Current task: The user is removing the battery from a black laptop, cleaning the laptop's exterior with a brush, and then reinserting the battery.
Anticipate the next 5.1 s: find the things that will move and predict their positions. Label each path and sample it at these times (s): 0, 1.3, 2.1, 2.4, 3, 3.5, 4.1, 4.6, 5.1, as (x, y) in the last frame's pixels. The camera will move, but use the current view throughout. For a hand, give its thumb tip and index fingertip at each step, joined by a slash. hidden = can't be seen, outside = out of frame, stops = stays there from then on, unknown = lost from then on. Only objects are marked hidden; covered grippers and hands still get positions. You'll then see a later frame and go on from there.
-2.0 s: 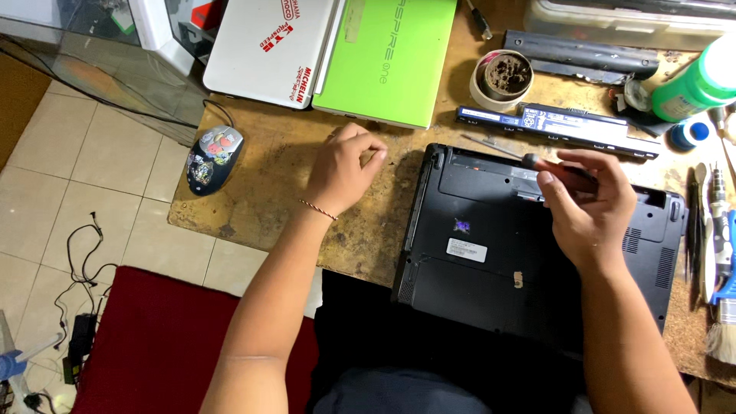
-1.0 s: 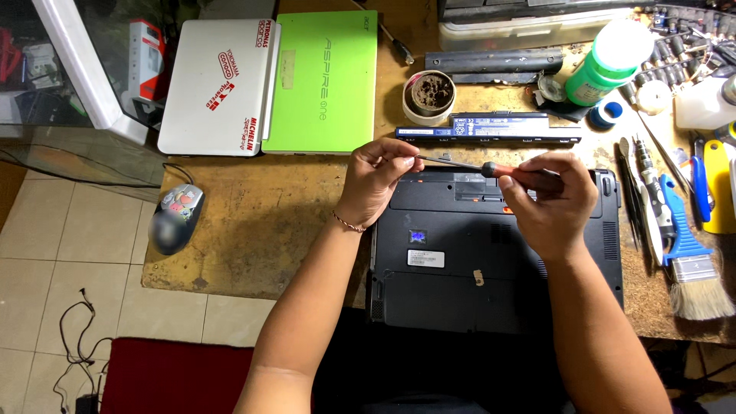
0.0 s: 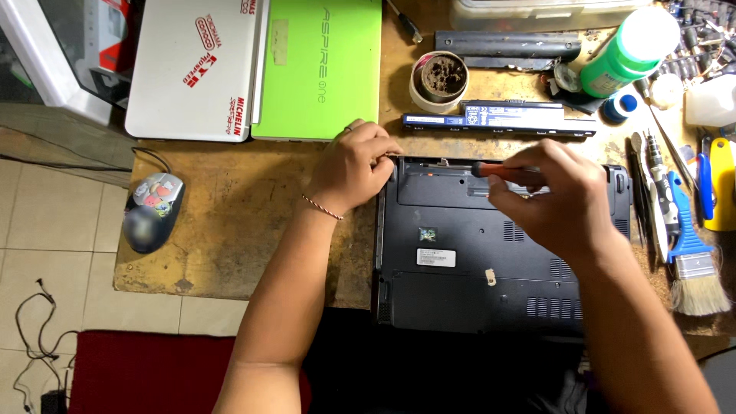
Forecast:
screwdriver with red and black handle: (481, 169) (415, 158) (416, 150) (416, 147) (416, 141) (413, 141) (410, 142) (412, 139) (415, 137)
left hand: (384, 154)/(396, 157) (383, 159)/(402, 157) (396, 161)/(407, 151) (394, 161)/(413, 148) (349, 140)/(353, 143) (325, 179)/(336, 190) (369, 166)/(366, 172) (390, 153)/(390, 149) (403, 145)/(404, 145)
right hand: (498, 177)/(506, 173) (425, 158)/(453, 148) (433, 159)/(441, 143) (432, 160)/(432, 128) (435, 134)/(443, 127) (401, 152)/(419, 102) (418, 132)/(422, 96) (381, 146)/(418, 102) (392, 137)/(449, 117)

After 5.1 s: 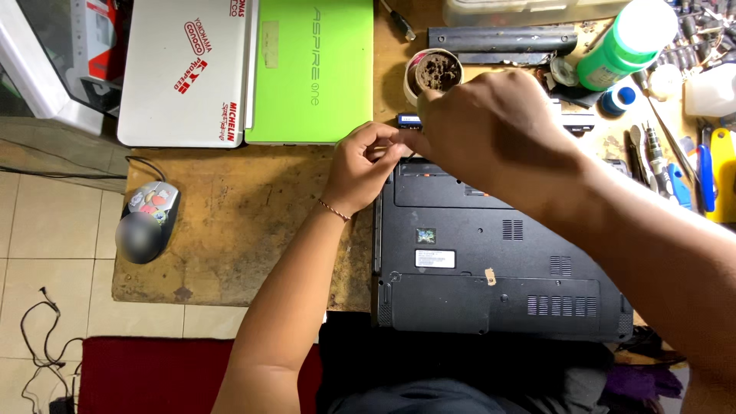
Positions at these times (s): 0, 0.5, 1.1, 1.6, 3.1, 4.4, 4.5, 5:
screwdriver with red and black handle: (416, 140) (418, 137) (411, 142) hidden (570, 149) (572, 162) (573, 165) (643, 152)
left hand: (404, 147)/(405, 146) (401, 140)/(406, 136) (401, 144)/(406, 139) (393, 149)/(409, 139) (480, 133)/(486, 124) (492, 159)/(493, 149) (493, 164)/(493, 153) (505, 187)/(518, 165)
right hand: (393, 141)/(450, 119) (431, 139)/(431, 101) (412, 151)/(409, 65) (387, 139)/(436, 122) (578, 154)/(613, 154) (580, 164)/(617, 162) (581, 168)/(616, 167) (663, 156)/(707, 155)

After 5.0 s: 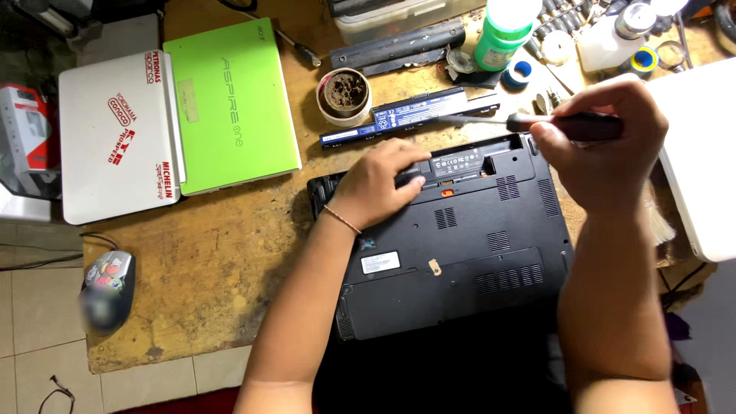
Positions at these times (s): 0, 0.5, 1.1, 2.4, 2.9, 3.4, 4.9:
screwdriver with red and black handle: (520, 122) (470, 143) (453, 144) (452, 135) (443, 140) (441, 144) (490, 136)
left hand: (422, 180)/(429, 157) (419, 181)/(421, 161) (444, 174)/(424, 132) (484, 151)/(456, 111) (435, 126)/(404, 111) (272, 186)/(271, 189) (393, 138)/(398, 135)
right hand: (538, 121)/(567, 112) (479, 141)/(493, 134) (446, 141)/(480, 124) (436, 115)/(503, 118) (443, 121)/(472, 133) (440, 145)/(474, 135) (492, 137)/(519, 131)

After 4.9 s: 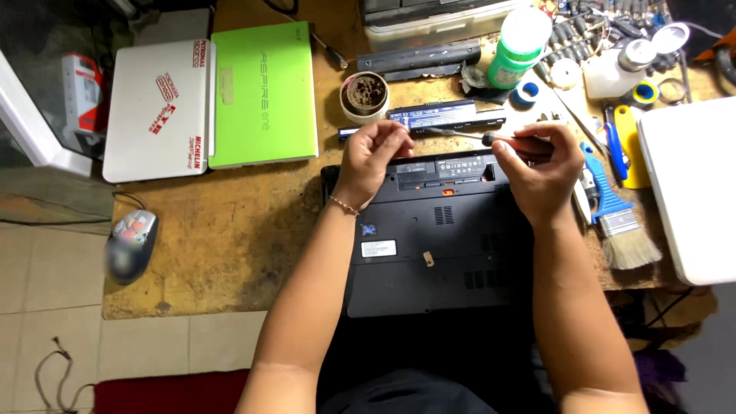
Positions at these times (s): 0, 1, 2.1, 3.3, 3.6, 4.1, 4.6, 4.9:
screwdriver with red and black handle: (490, 139) (484, 153) (485, 156) (618, 107) (577, 137) (556, 132) (533, 132) (529, 126)
left hand: (402, 131)/(408, 130) (414, 145)/(416, 146) (411, 143)/(415, 147) (483, 169)/(491, 142) (481, 171)/(499, 147) (480, 169)/(496, 145) (480, 170)/(495, 142) (475, 168)/(500, 136)
right hand: (492, 140)/(517, 137) (480, 161)/(505, 151) (479, 160)/(505, 153) (636, 120)/(653, 129) (584, 138)/(604, 131) (559, 131)/(567, 130) (525, 139)/(573, 118) (524, 120)/(578, 110)

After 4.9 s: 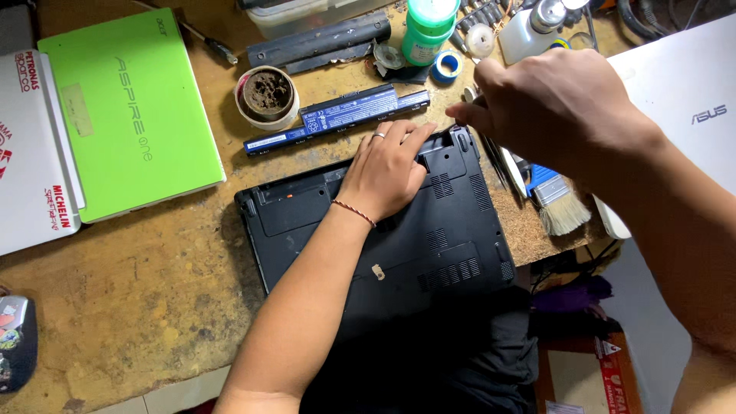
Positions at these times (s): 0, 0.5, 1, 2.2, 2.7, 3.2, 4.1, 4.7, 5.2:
screwdriver with red and black handle: (462, 117) (461, 116) (463, 121) (468, 115) (480, 115) (473, 105) (470, 121) (402, 181) (411, 181)
left hand: (413, 166)/(432, 126) (440, 162)/(464, 131) (452, 169)/(478, 126) (456, 176)/(472, 125) (456, 186)/(471, 120) (455, 184)/(469, 109) (437, 164)/(442, 150) (209, 227)/(210, 229) (217, 231)/(221, 228)
right hand: (456, 111)/(509, 93) (454, 108)/(502, 82) (449, 103)/(510, 111) (470, 127)/(474, 99) (466, 128)/(470, 64) (477, 124)/(478, 89) (469, 123)/(482, 116) (413, 187)/(421, 174) (422, 188)/(434, 177)

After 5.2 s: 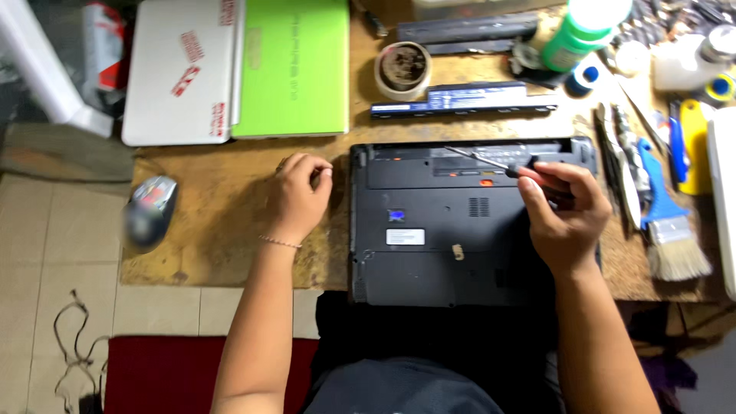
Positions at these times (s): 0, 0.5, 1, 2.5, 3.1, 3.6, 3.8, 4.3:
screwdriver with red and black handle: (514, 170) (588, 164) (553, 176) (551, 154) (531, 150) (537, 146) (538, 139) (521, 152)
left hand: (325, 170)/(328, 169) (502, 128)/(497, 112) (484, 146)/(476, 132) (484, 175)/(494, 170) (483, 176)/(496, 148) (540, 161)/(569, 72) (533, 149)/(562, 72) (557, 173)/(565, 65)
right hand: (523, 179)/(539, 171) (593, 175)/(618, 173) (557, 180)/(584, 177) (561, 156)/(581, 152) (534, 159)/(582, 144) (522, 157)/(551, 104) (548, 138)/(571, 123) (547, 163)/(569, 133)

